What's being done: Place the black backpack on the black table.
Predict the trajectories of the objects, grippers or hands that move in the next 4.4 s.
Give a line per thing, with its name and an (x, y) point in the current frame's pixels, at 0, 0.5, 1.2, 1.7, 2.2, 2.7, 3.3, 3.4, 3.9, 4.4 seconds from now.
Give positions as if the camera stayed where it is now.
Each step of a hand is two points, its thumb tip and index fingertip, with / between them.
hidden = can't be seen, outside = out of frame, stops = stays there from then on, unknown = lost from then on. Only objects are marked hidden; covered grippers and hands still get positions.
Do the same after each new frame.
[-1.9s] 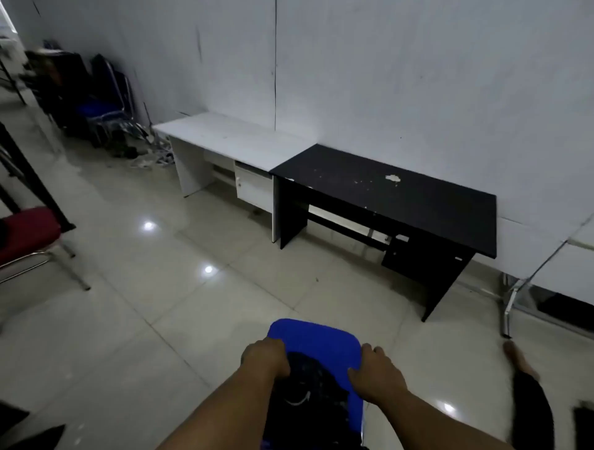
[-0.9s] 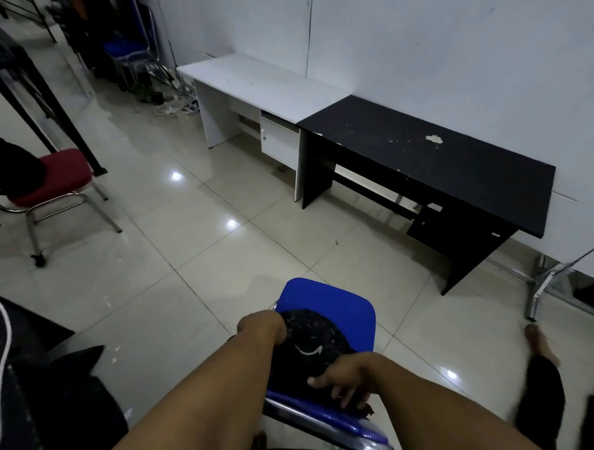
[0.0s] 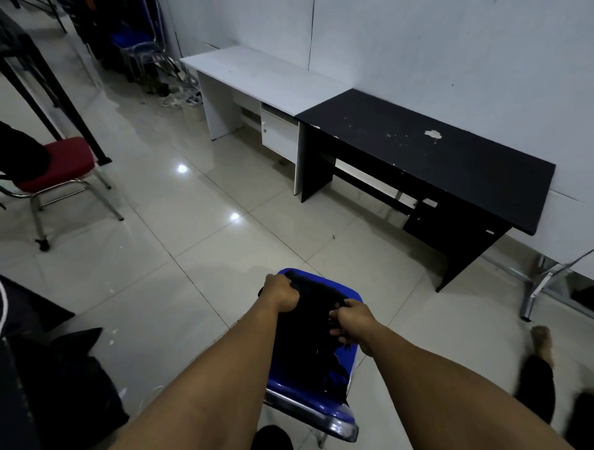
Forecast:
black backpack with white swoosh logo: (310, 334) (311, 331) (378, 283) (428, 242) (424, 191) (460, 143) (521, 118) (524, 119) (527, 127) (535, 141)
left hand: (292, 290)/(289, 292) (287, 301)/(291, 280) (365, 242)/(369, 244) (429, 177)/(428, 180) (416, 112)/(411, 114) (474, 86)/(463, 89) (539, 67)/(534, 62) (544, 66)/(538, 62) (551, 71)/(545, 65) (560, 83)/(551, 77)
right hand: (338, 312)/(332, 311) (338, 301)/(331, 298) (409, 246)/(406, 240) (436, 201)/(430, 195) (452, 143)/(450, 157) (513, 72)/(516, 88) (586, 53)/(583, 69) (590, 53)/(587, 68) (591, 64)/(583, 77) outside/(587, 92)

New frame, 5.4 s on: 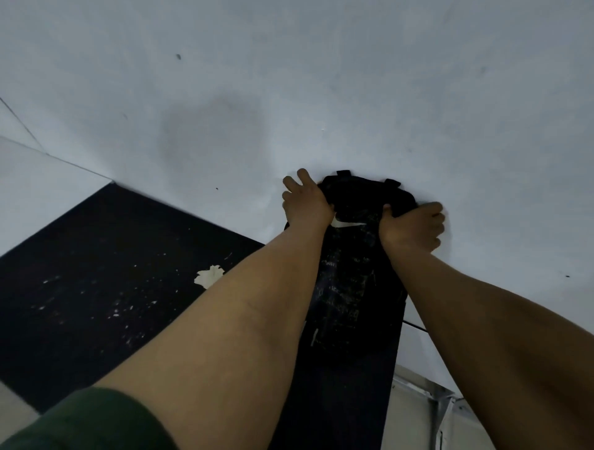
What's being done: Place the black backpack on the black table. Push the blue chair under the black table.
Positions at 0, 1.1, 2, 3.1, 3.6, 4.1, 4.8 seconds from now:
black backpack with white swoosh logo: (357, 269) outside stops
left hand: (331, 208)/(301, 176) outside/(199, 445) outside outside unknown
right hand: (386, 207)/(425, 210) outside outside outside unknown

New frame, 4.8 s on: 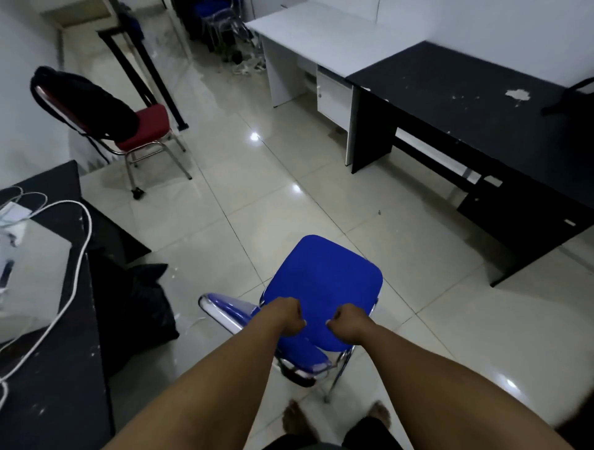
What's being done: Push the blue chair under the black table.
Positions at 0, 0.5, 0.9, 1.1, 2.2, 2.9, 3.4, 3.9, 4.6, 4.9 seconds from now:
left hand: (305, 320)/(298, 313) (267, 328)/(263, 323) (231, 327)/(247, 306) (234, 326)/(248, 314) (252, 330)/(270, 315) (278, 291)/(291, 281) (296, 260)/(308, 249) (278, 241)/(296, 227) (293, 214)/(305, 206) (299, 195)/(311, 190)
right hand: (327, 322)/(334, 327) (272, 332)/(285, 342) (232, 357)/(267, 331) (265, 364)/(272, 336) (286, 351)/(297, 341) (310, 303)/(321, 296) (328, 267)/(336, 262) (307, 248)/(316, 245) (318, 220)/(326, 218) (322, 201)/(331, 201)

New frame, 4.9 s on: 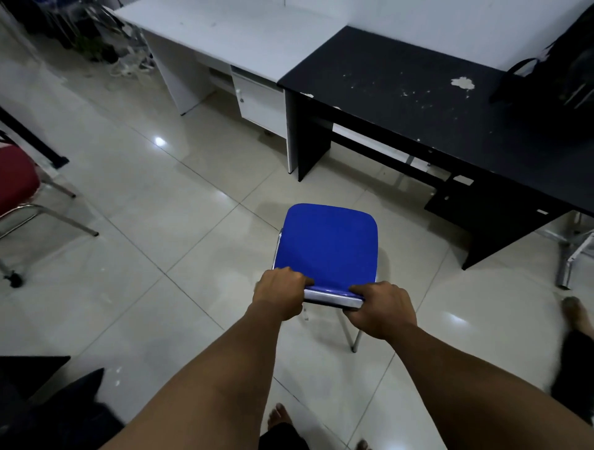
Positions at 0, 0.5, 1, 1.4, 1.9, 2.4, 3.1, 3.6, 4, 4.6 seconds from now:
blue chair with chrome frame: (328, 260) (328, 260) (328, 260) (328, 260) (328, 260) (328, 260) (328, 260) (328, 260) (370, 147) (369, 148)
left hand: (299, 293)/(312, 277) (296, 255)/(307, 245) (301, 223)/(310, 217) (305, 194)/(316, 188) (309, 158)/(323, 155) (311, 139)/(324, 137) (334, 124)/(344, 120) (346, 115)/(355, 111) (357, 108)/(364, 105) (357, 107)/(364, 105)
right hand: (342, 302)/(347, 290) (332, 262)/(340, 254) (332, 228)/(341, 222) (335, 198)/(342, 192) (337, 167)/(345, 161) (337, 152)/(340, 149) (364, 136)/(364, 135) (374, 121)/(374, 119) (385, 114)/(385, 108) (385, 120)/(385, 110)

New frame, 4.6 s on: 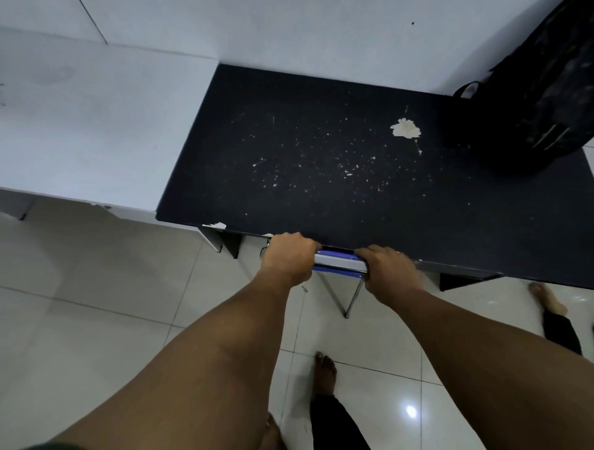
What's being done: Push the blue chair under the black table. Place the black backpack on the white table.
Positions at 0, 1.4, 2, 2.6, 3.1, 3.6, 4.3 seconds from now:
blue chair with chrome frame: (329, 263) (309, 286) (349, 222) stops
left hand: (310, 260)/(317, 248) (296, 282)/(297, 263) (189, 434)/(180, 418) outside outside outside outside
right hand: (361, 274)/(352, 251) (330, 289)/(330, 273) (237, 409)/(254, 380) outside (95, 434)/(122, 417) outside/(14, 444) outside

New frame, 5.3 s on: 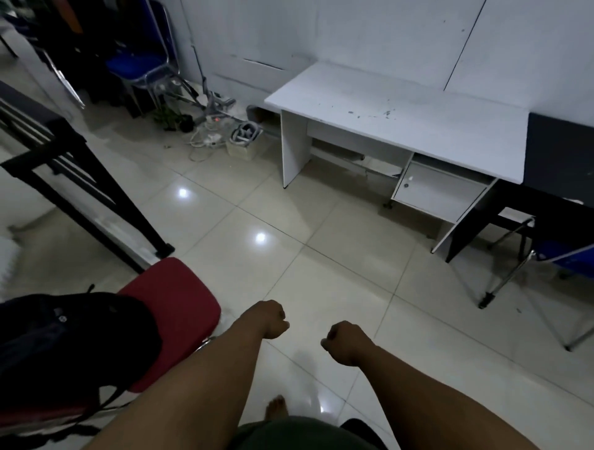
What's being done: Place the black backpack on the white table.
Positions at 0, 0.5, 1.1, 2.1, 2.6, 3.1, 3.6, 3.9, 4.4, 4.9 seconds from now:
plain black backpack: (74, 345) (74, 345) (74, 345) (74, 345) (133, 342) (134, 333) (135, 324) (141, 323) (155, 326) (174, 323)
left hand: (288, 320)/(282, 312) (252, 376)/(247, 366) (154, 384)/(159, 373) (34, 351)/(45, 348) outside outside outside outside/(8, 278) (6, 290)/(24, 279) (31, 276)/(40, 274)
right hand: (325, 339)/(334, 346) (293, 387)/(307, 398) (201, 388)/(215, 395) (75, 372)/(65, 380) outside outside outside outside (30, 326)/(34, 341) (61, 303)/(83, 304)

